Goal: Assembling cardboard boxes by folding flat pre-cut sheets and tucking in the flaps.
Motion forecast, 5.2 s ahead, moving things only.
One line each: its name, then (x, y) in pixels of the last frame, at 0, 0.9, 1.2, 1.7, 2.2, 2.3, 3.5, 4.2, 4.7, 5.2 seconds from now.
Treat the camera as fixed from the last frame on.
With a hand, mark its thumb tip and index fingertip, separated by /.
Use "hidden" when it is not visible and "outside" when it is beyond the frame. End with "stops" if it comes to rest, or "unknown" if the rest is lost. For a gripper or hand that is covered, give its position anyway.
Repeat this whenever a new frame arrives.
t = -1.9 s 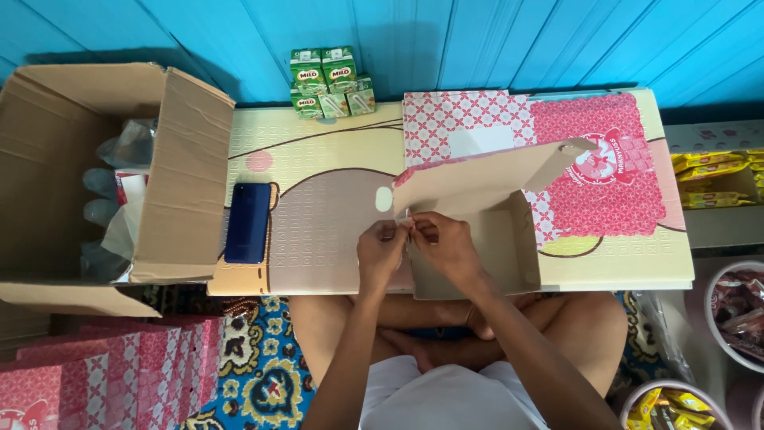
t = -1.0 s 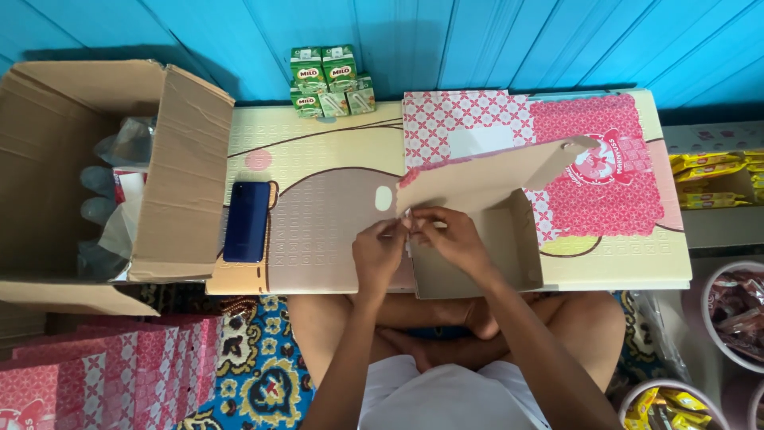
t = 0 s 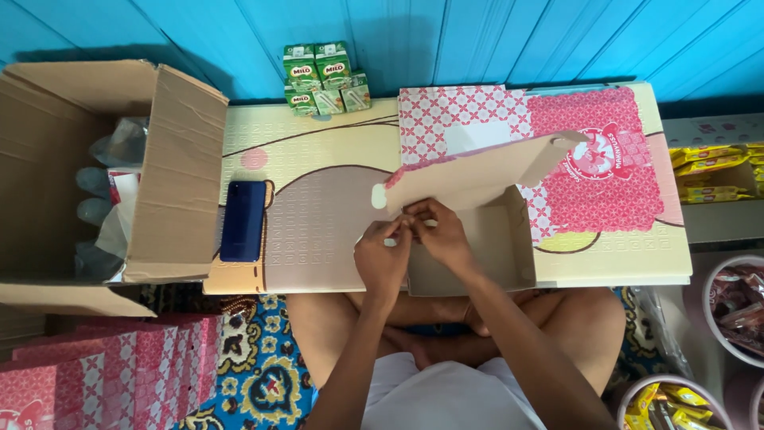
left hand: (406, 227)/(405, 217) (402, 223)/(399, 227) (408, 222)/(397, 233) (400, 218)/(393, 227) (487, 245)/(471, 226) (513, 234)/(500, 224) (532, 205)/(525, 208) stops
right hand: (412, 218)/(407, 210) (525, 307)/(518, 292) (537, 306)/(529, 290) (541, 271)/(544, 259) (537, 237)/(537, 231) (535, 233)/(538, 227) (536, 217)/(530, 218) (530, 211)/(519, 225) stops

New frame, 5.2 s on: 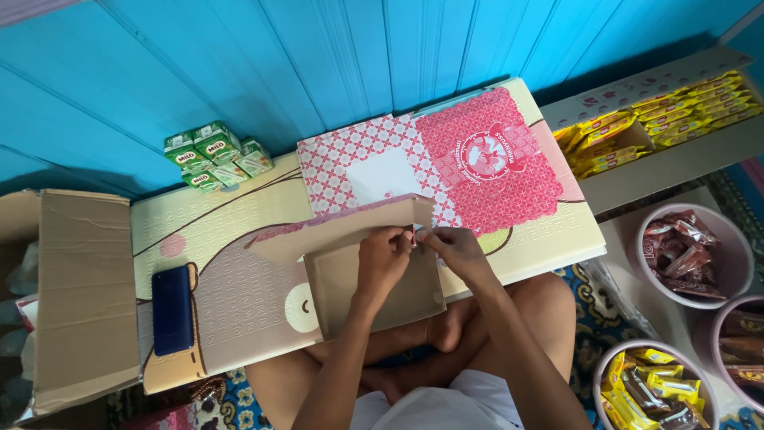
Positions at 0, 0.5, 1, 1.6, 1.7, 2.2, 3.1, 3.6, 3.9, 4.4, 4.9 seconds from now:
left hand: (409, 234)/(409, 235) (412, 239)/(412, 234) (412, 239)/(413, 235) (410, 238)/(411, 229) (410, 239)/(412, 229) (409, 242)/(414, 229) (416, 244)/(413, 233) (422, 238)/(415, 233) (413, 248)/(412, 235) (300, 298)/(280, 288) (313, 274)/(313, 266)
right hand: (423, 237)/(425, 245) (425, 238)/(426, 242) (424, 239)/(426, 241) (430, 238)/(429, 241) (429, 238)/(431, 239) (425, 237)/(427, 240) (424, 238)/(426, 241) (425, 241)/(426, 245) (429, 242)/(428, 243) (408, 261)/(425, 251) (418, 246)/(423, 243)

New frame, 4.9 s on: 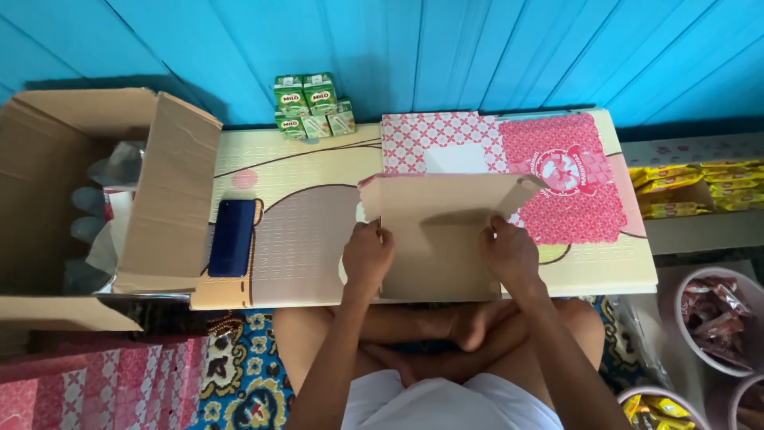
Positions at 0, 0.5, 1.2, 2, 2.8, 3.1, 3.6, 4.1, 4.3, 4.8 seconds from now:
left hand: (386, 233)/(382, 228) (382, 237)/(377, 226) (378, 271)/(377, 236) (378, 242)/(378, 229) (384, 230)/(377, 244) (383, 229)/(377, 244) (388, 226)/(382, 233) (381, 228)/(382, 228) (388, 242)/(380, 232) (384, 264)/(380, 234)
right hand: (490, 232)/(491, 233) (492, 232)/(491, 228) (497, 258)/(495, 230) (494, 236)/(491, 226) (486, 225)/(494, 225) (491, 227)/(499, 239) (496, 223)/(500, 227) (499, 223)/(498, 224) (495, 232)/(501, 228) (506, 255)/(498, 216)

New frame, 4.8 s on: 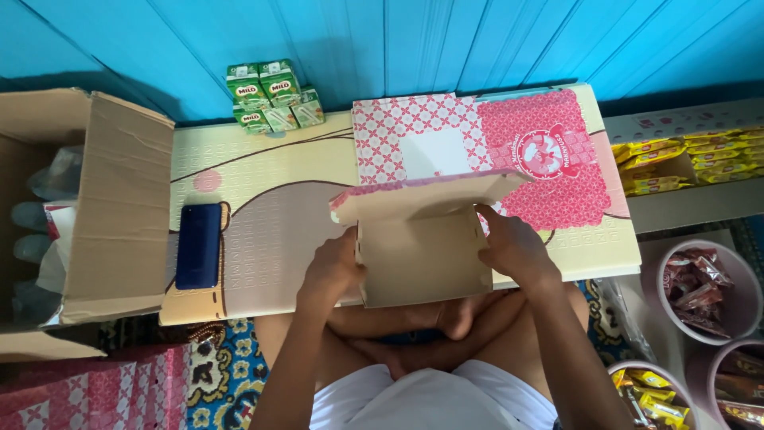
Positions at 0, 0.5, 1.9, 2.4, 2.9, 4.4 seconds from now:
pink patterned cardboard box with lid: (423, 239) (421, 242) (422, 231) (425, 231) (427, 238) (445, 186)
left hand: (361, 269)/(356, 236) (367, 291)/(353, 230) (355, 244)/(353, 231) (344, 247)/(305, 212) (398, 195)/(402, 172) (365, 265)/(362, 258)
right hand: (487, 251)/(478, 209) (480, 282)/(475, 217) (482, 225)/(477, 214) (504, 259)/(505, 249) (473, 322)/(466, 314) (522, 179)/(557, 147)

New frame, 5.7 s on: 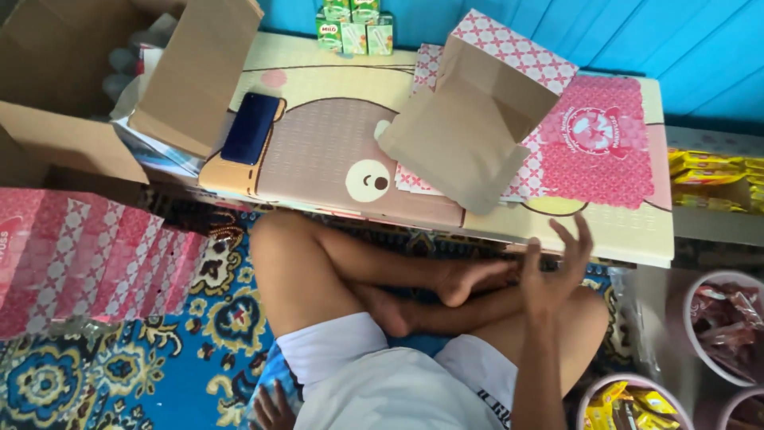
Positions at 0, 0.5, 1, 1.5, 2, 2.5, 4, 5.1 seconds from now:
pink patterned cardboard box with lid: (477, 107) (477, 107) (477, 107) (477, 107) (453, 105) (455, 105) (458, 91) (461, 88)
right hand: (529, 240)/(546, 224) (520, 254)/(520, 239) (528, 241)/(525, 232) (519, 210)/(519, 195) (496, 182)/(482, 169) (474, 184)/(468, 173) (441, 182)/(438, 175) (438, 182)/(433, 170)

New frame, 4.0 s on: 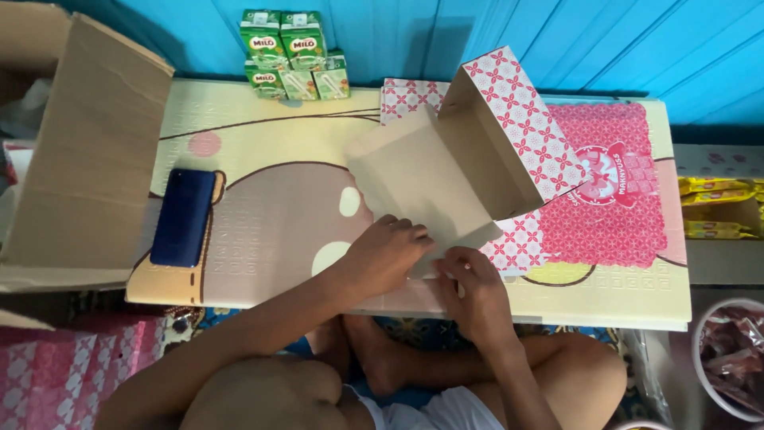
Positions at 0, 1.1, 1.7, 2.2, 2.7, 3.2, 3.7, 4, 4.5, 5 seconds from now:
left hand: (406, 254)/(423, 250) (411, 256)/(411, 254) (413, 252)/(413, 251) (421, 252)/(421, 248) (414, 248)/(419, 242) (413, 247)/(421, 244) (416, 249)/(420, 243) (416, 251)/(420, 249) (415, 254)/(422, 255) (415, 257)/(428, 255)
right hand: (443, 273)/(440, 265) (440, 276)/(433, 262) (431, 278)/(430, 266) (432, 272)/(437, 261) (431, 269)/(449, 248) (430, 267)/(451, 243) stops

